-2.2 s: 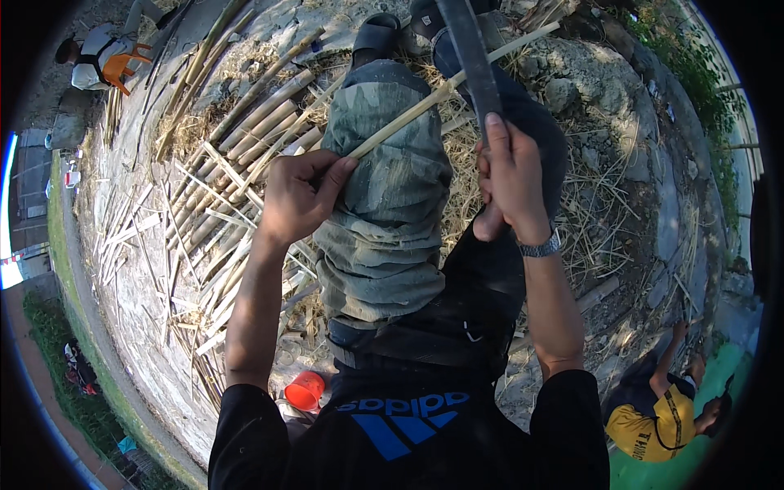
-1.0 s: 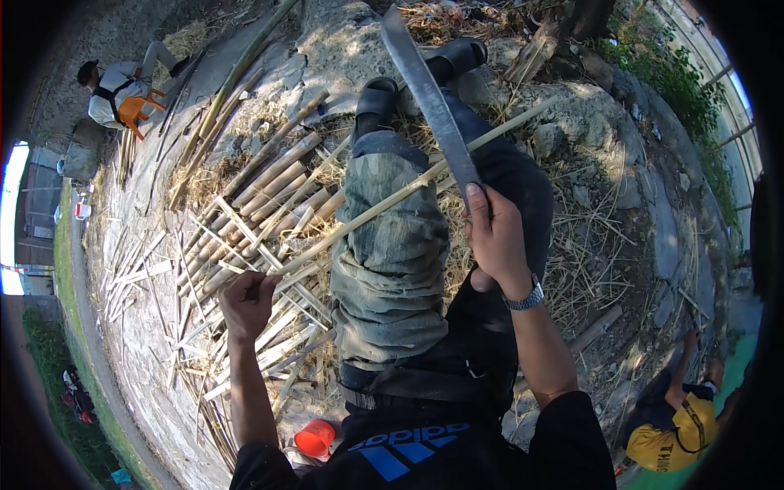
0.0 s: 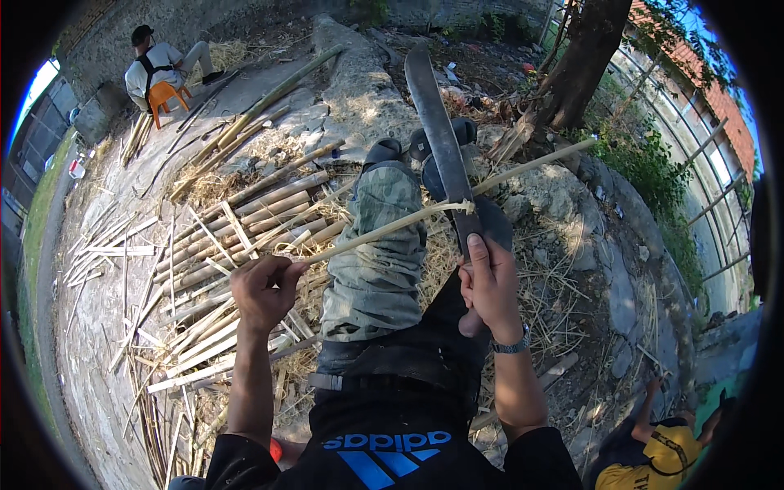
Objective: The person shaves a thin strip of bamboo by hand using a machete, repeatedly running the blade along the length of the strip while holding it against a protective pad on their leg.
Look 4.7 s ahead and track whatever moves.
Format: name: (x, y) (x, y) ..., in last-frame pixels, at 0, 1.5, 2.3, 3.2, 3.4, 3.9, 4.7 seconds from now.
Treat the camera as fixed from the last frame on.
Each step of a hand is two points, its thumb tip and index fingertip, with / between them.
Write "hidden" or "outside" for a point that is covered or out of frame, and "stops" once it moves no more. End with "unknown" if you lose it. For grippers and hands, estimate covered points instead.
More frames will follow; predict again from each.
machete: (450, 171) (397, 185) (492, 179) (618, 251) (604, 232) (569, 222) (575, 244)
thin bamboo strip: (423, 214) (430, 204) (468, 211) (464, 239) (468, 245) (484, 244) (480, 281)
curled bamboo shaving: hidden (341, 250) (429, 191) (92, 231) hidden hidden hidden
left hand: (299, 256)/(289, 264) (361, 244)/(360, 240) (405, 241)/(395, 249) (112, 228)/(109, 244) (138, 218)/(131, 215) (440, 254)/(438, 245) (273, 204)/(266, 181)
right hand: (482, 229)/(468, 251) (419, 232)/(410, 260) (446, 214)/(458, 216) (587, 235)/(587, 236) (582, 224)/(587, 224) (525, 223)/(536, 219) (543, 250)/(554, 244)

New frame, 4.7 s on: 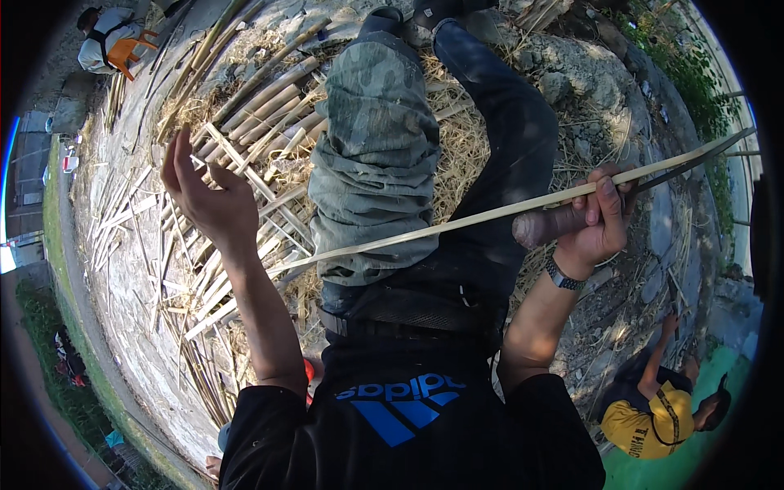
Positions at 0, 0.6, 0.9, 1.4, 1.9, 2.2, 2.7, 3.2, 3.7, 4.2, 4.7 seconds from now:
machete: (649, 184) (667, 152) (532, 47) (482, 44) (400, 70) (474, 40) (405, 53) (398, 59) (478, 38) (395, 55) (450, 35)
thin bamboo strip: (514, 208) (494, 160) (432, 71) (429, 74) (438, 79) (444, 58) (444, 69) (449, 64) (442, 50) (440, 66) (446, 57)
left hand: (214, 147)/(194, 125) (276, 221)/(276, 219) (286, 162)/(277, 163) (302, 163)/(285, 182) (322, 141)/(315, 141) (307, 120)/(300, 131) (322, 109)/(310, 129) (334, 114)/(324, 129) (338, 105)/(325, 132) stops
right hand: (606, 179)/(621, 173) (627, 131)/(637, 133) (536, 100)/(517, 116) (482, 89)/(478, 119) (431, 110)/(441, 126) (480, 86)/(478, 114) (438, 91)/(444, 107) (431, 101)/(436, 119) (460, 79)/(461, 99) (423, 93)/(431, 114) (447, 86)/(450, 114)

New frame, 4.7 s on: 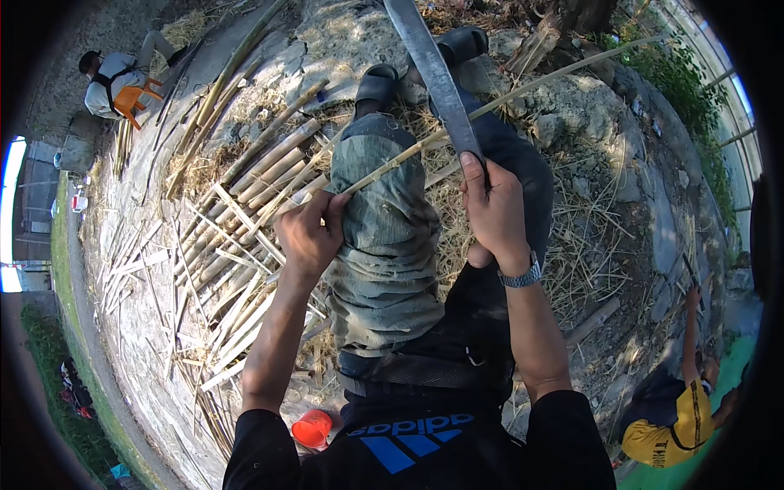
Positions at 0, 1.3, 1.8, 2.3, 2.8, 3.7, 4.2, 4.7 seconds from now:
machete: (450, 108) (475, 113) (458, 145) (385, 114) (362, 204) (365, 152) (363, 149) (433, 81)
thin bamboo strip: (447, 130) (182, 200) (276, 224) (368, 168) (368, 195) (372, 195) (368, 188) (376, 196)
left hand: (347, 188)/(332, 208) (450, 249)/(451, 232) (328, 271)/(296, 240) (301, 225)/(300, 229) (338, 244)/(339, 251) (343, 243)/(345, 256) (339, 242)/(347, 266) (350, 238)/(357, 257)
right hand: (450, 163)/(453, 188) (447, 252)/(447, 220) (459, 244)/(472, 241) (460, 212)/(468, 201) (424, 250)/(435, 211) (430, 179)/(457, 179) (428, 176)/(449, 169) (461, 137)/(478, 146)

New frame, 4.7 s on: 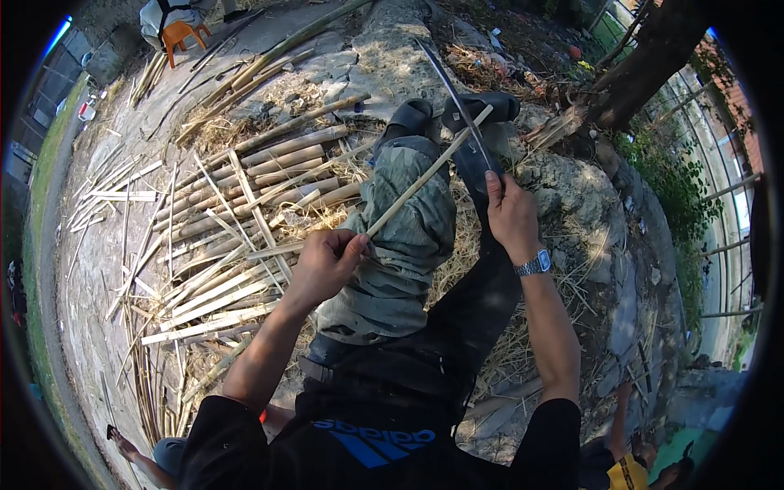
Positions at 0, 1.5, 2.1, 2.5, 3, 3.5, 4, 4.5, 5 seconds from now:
machete: (472, 129) (452, 143) (420, 153) (490, 119) (401, 174) (486, 121) (522, 138) (506, 129) (519, 134)
thin bamboo strip: (398, 206) (382, 232) (385, 223) (379, 228) (373, 226) (367, 223) (361, 227) (370, 236) (361, 234)
left hand: (365, 233)/(362, 254) (335, 269)/(336, 286) (332, 264)/(332, 288) (320, 272)/(319, 290) (318, 265)/(316, 265) (315, 261)/(313, 259) (300, 266)/(299, 264) stops
right hand: (480, 180)/(488, 193) (464, 203)/(481, 201) (454, 211)/(468, 220) (510, 162)/(514, 181) (444, 221)/(454, 236) (497, 169)/(497, 187) (482, 186)/(493, 192) (458, 183)/(479, 185) (470, 195)/(486, 189)

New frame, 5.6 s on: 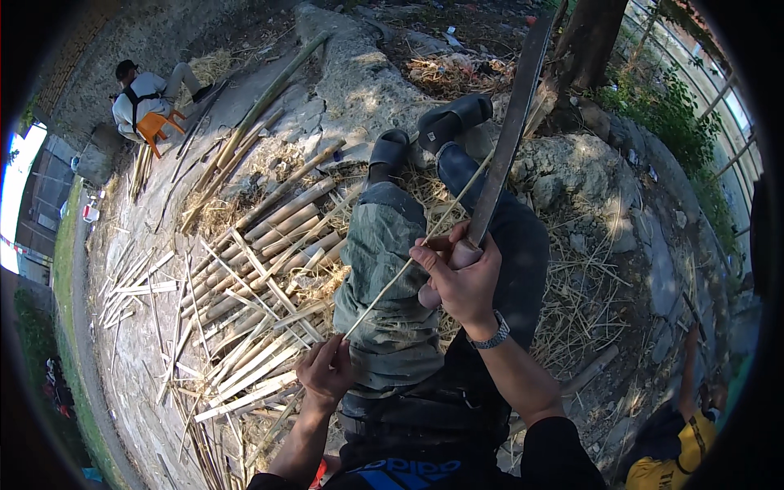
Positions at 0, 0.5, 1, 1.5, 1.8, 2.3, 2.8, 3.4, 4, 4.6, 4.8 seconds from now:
machete: (500, 165) (568, 158) (550, 131) (539, 163) (560, 170) (538, 162) (539, 158) (506, 182) (499, 179) (490, 206) (495, 204)
thin bamboo strip: (398, 276) (369, 280) (389, 288) (392, 300) (383, 307) (391, 307) (367, 295) (213, 247) hidden hidden hidden
wider bamboo strip: (312, 223) (312, 223) (312, 223) (312, 223) (312, 223) (312, 223) (312, 223) (312, 223) (312, 223) (300, 220) (296, 213)
left hand: (342, 337)/(341, 333) (320, 331)/(316, 328) (324, 335)/(322, 333) (316, 342)/(317, 338) (314, 349)/(315, 345) (318, 349)/(319, 345) (300, 346)/(300, 344) (227, 325)/(220, 320) (310, 330)/(299, 319) (296, 253)/(292, 251) (282, 249)/(277, 247)
right hand: (418, 249)/(447, 233) (501, 226)/(523, 220) (501, 196)/(517, 191) (497, 222)/(514, 213) (517, 220)/(534, 213) (497, 224)/(516, 213) (500, 216)/(514, 211) (479, 247)/(497, 238) (483, 238)/(498, 230) (483, 249)/(490, 245) (488, 248)/(494, 244)

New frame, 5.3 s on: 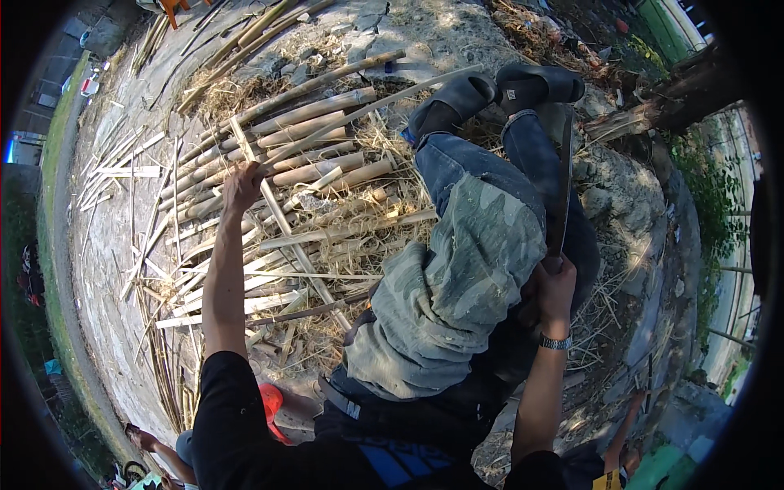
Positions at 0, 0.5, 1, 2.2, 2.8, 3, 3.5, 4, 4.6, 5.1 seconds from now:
machete: (562, 214) (650, 250) (706, 351) (738, 211) (685, 273) (635, 275) (706, 371) (734, 355) (688, 243) (675, 220)
wider bamboo strip: (343, 120) (411, 190) (628, 427) (726, 267) hidden (579, 84) (581, 192) (604, 168) (524, 112) (530, 120)
left hand: (263, 170)/(259, 166) (290, 241)/(298, 256) (306, 284)/(302, 275) (706, 251)/(721, 228) unknown
right hand: (531, 256)/(540, 254) (591, 305)/(580, 294) (676, 311)/(681, 319) (614, 232)/(626, 225) (614, 316)/(603, 310) (585, 321)/(572, 323) (622, 449)/(641, 405) (671, 400)/(716, 382) (657, 292)/(688, 253) (652, 299)/(677, 245)

